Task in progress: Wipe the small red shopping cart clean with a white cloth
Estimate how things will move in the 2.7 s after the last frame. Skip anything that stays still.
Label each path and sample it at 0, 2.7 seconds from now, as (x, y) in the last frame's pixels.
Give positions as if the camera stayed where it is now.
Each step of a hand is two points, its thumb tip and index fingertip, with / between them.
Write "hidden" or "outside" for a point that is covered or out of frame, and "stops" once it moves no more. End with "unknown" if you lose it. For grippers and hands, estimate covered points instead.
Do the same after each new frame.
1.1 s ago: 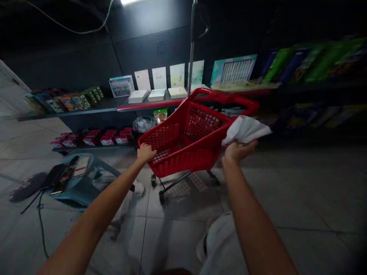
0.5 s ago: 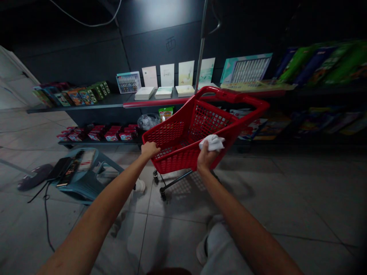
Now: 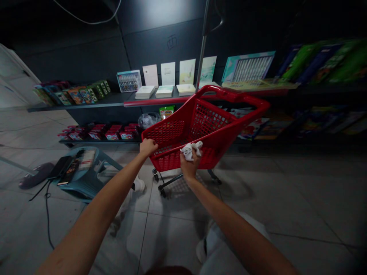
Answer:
white cloth: (191, 150) (151, 164)
left hand: (156, 145)/(156, 146) (163, 144)/(162, 141)
right hand: (182, 153)/(188, 145) (147, 165)/(150, 162)

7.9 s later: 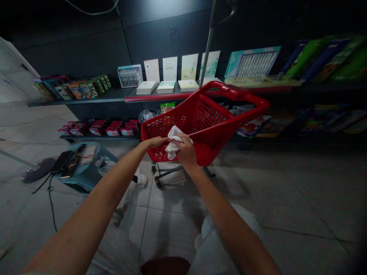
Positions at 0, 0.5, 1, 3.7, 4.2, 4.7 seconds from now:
small red shopping cart: (190, 131) (190, 131) (190, 131) (180, 131) stops
white cloth: (175, 141) (228, 130) (203, 142) hidden hidden hidden
left hand: (171, 140)/(169, 145) (169, 138)/(162, 146) (169, 138)/(163, 147) (146, 136)/(145, 142) stops
right hand: (175, 145)/(169, 140) (232, 129)/(231, 125) (200, 139)/(205, 136) unknown

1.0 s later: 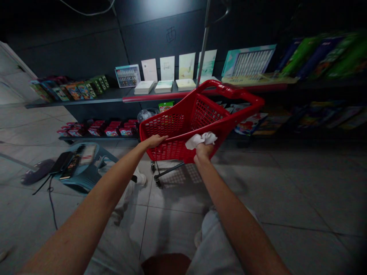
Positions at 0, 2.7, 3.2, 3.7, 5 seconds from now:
small red shopping cart: (188, 130) (178, 130) stops
white cloth: (201, 140) hidden hidden hidden (191, 137)
left hand: (168, 136)/(161, 146) (145, 135)/(144, 141) (145, 135)/(144, 141) (144, 135)/(144, 141) (146, 137)/(146, 143)

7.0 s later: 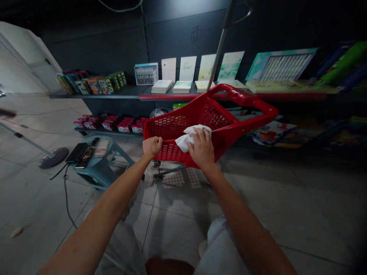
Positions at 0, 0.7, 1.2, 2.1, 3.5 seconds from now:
small red shopping cart: (196, 131) (197, 132) (197, 133) (185, 133) (177, 134)
white cloth: (191, 137) (209, 132) (248, 124) (195, 139) (185, 118)
left hand: (161, 138)/(159, 144) (160, 135)/(159, 142) (160, 137)/(160, 142) (197, 158)/(193, 133) (159, 146)/(154, 134)
right hand: (189, 142)/(189, 136) (216, 133)/(211, 130) (260, 123)/(249, 121) (199, 138)/(196, 132) (188, 120)/(189, 113)

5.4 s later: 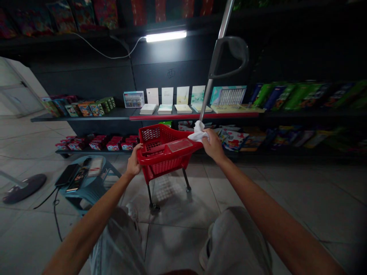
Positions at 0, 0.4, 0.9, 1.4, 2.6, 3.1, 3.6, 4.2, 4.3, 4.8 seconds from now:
white cloth: (198, 132) (198, 134) (203, 141) (225, 111) (177, 143) (165, 148) (183, 145) (186, 145) (185, 145) (196, 146)
right hand: (204, 138)/(200, 133) (205, 141)/(202, 136) (206, 147)/(206, 140) (225, 117)/(230, 110) (179, 148)/(180, 139) (169, 151)/(168, 144) (187, 149)/(185, 145) (189, 148)/(188, 146) (188, 148)/(188, 147) (202, 149)/(197, 144)

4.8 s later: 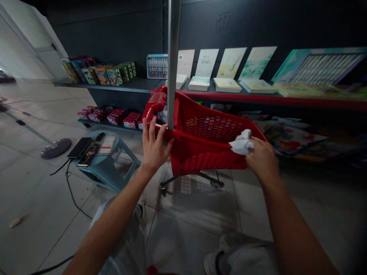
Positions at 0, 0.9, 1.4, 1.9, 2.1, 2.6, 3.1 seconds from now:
small red shopping cart: (202, 139) (209, 139) (211, 138) (211, 139) (212, 139) (214, 136) (221, 136)
white cloth: (242, 143) (206, 137) (272, 150) (262, 154) (235, 152) (195, 149) (193, 142)
left hand: (172, 140)/(167, 124) (177, 136)/(166, 123) (176, 135)/(165, 120) (176, 134)/(166, 120) (177, 134)/(167, 120) (173, 133)/(169, 119) (178, 134)/(174, 120)
right hand: (251, 149)/(244, 140) (216, 149)/(207, 136) (275, 161)/(272, 154) (250, 156)/(253, 153) (225, 153)/(232, 149) (184, 150)/(189, 145) (179, 148)/(180, 144)

